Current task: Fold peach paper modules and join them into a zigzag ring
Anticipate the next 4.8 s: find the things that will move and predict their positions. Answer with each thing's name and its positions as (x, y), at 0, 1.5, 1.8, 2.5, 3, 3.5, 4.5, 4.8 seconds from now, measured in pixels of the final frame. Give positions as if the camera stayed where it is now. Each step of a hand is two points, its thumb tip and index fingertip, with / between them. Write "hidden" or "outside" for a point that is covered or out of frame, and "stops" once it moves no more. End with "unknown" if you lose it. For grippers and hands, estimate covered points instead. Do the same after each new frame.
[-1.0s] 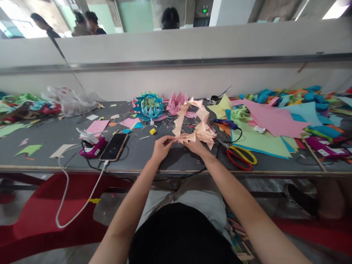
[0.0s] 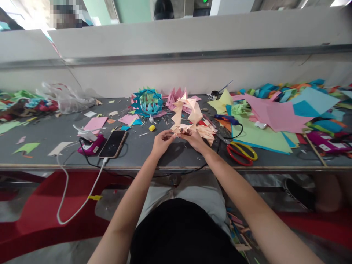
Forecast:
peach zigzag paper ring: (186, 116) (187, 123) (181, 116) (179, 114) (184, 111) (180, 110) (184, 135) (164, 121)

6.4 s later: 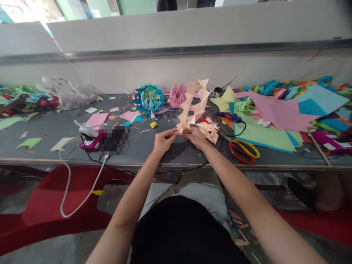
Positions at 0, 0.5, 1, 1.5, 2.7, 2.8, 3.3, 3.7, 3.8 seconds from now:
peach zigzag paper ring: (193, 106) (205, 126) (199, 123) hidden (192, 118) (191, 110) (194, 113) (189, 108) (190, 108)
left hand: (178, 134)/(177, 129) (174, 131)/(176, 132) (176, 133)/(176, 133) (158, 126)/(156, 120) (174, 132)/(175, 130) stops

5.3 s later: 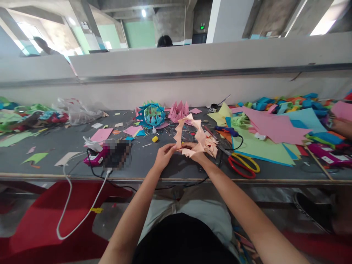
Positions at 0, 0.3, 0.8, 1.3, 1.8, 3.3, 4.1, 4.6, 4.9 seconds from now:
peach zigzag paper ring: (190, 135) (192, 153) (176, 162) (182, 128) (187, 127) (189, 141) (166, 161) (171, 138) (185, 139)
left hand: (175, 147)/(178, 146) (177, 149)/(177, 146) (176, 148)/(176, 151) (176, 147)/(178, 145) (177, 148)/(179, 146) (176, 146)/(178, 147) (177, 147)/(174, 154) unknown

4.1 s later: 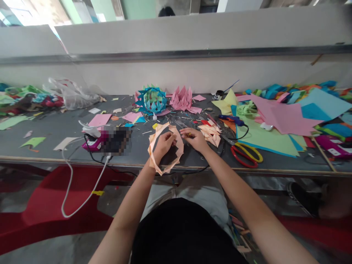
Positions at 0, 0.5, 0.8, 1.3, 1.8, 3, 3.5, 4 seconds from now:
peach zigzag paper ring: (166, 148) (171, 125) (187, 126) (194, 117) (189, 110) (195, 140) (183, 153) (183, 115)

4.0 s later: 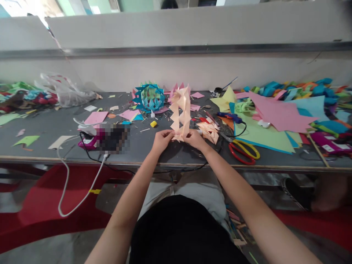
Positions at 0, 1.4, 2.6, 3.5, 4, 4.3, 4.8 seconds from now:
peach zigzag paper ring: (180, 113) (195, 106) (192, 109) (190, 121) (185, 133) (185, 132) (200, 117)
right hand: (178, 138)/(176, 137) (178, 134)/(182, 129) (181, 130)/(181, 126) (182, 135)/(179, 138) (182, 135)/(178, 135) unknown

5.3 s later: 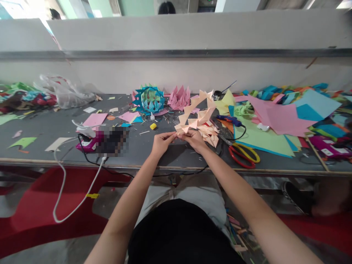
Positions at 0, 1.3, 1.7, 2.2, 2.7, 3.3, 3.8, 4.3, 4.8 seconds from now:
peach zigzag paper ring: (195, 114) (188, 111) (195, 119) (196, 116) (192, 116) (188, 115) (182, 114) (194, 130) (185, 115)

